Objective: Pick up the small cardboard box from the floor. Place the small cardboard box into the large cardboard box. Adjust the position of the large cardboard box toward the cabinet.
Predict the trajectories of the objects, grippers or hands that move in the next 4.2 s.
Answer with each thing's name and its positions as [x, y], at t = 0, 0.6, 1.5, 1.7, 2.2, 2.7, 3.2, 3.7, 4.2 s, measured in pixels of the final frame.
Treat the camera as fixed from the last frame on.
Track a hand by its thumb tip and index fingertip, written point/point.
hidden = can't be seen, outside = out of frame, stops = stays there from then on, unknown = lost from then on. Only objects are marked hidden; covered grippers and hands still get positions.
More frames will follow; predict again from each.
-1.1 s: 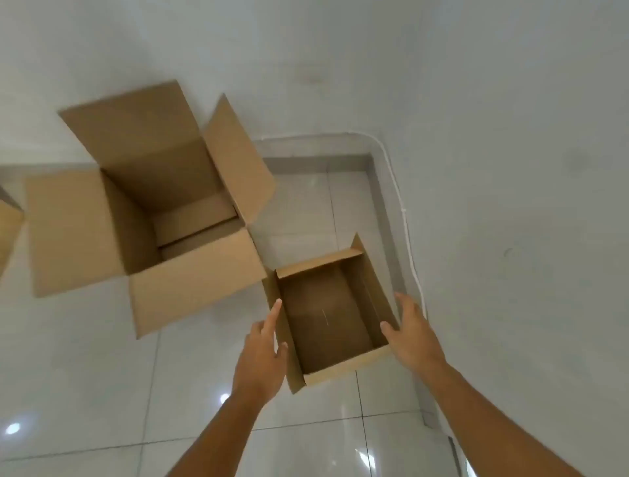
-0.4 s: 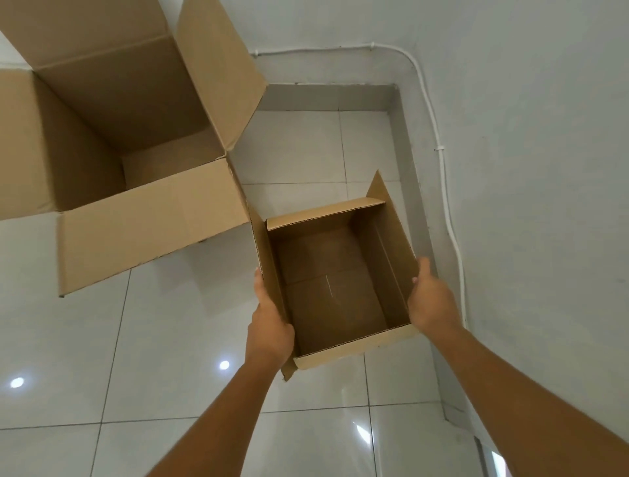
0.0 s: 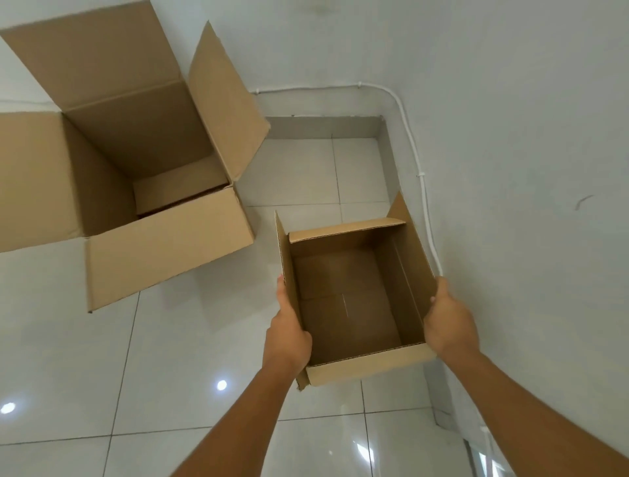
small cardboard box: [352, 297] [339, 162] outside [17, 18] [97, 99] [133, 145] [139, 156] stops
large cardboard box: [145, 165] [145, 165] [145, 165] [145, 165] [145, 165] [145, 165] [145, 165] [130, 149] [147, 162]
left hand: [298, 326]/[275, 273] [221, 232]/[173, 120] outside outside [34, 131]/outside [86, 173]/[57, 135] [85, 178]/[84, 153] [85, 203]/[94, 211] [87, 235]/[91, 251]
right hand: [440, 311]/[439, 284] [538, 163]/[530, 119] outside [146, 26]/outside [181, 91]/[180, 73] [199, 141]/[199, 121] [204, 149]/[201, 120] [210, 157]/[213, 162] [224, 179]/[238, 186]

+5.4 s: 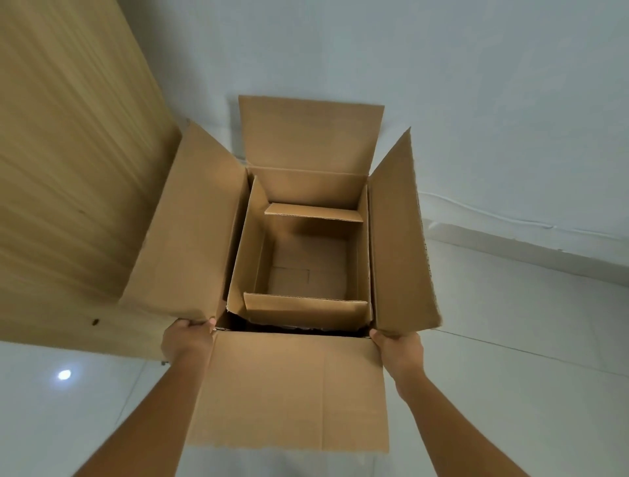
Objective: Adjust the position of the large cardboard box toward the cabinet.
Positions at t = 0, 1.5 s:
large cardboard box: [303, 254] [280, 228]
left hand: [213, 316]/[208, 325] [174, 274]/[153, 259]
right hand: [373, 329]/[376, 330] [296, 296]/[309, 291]

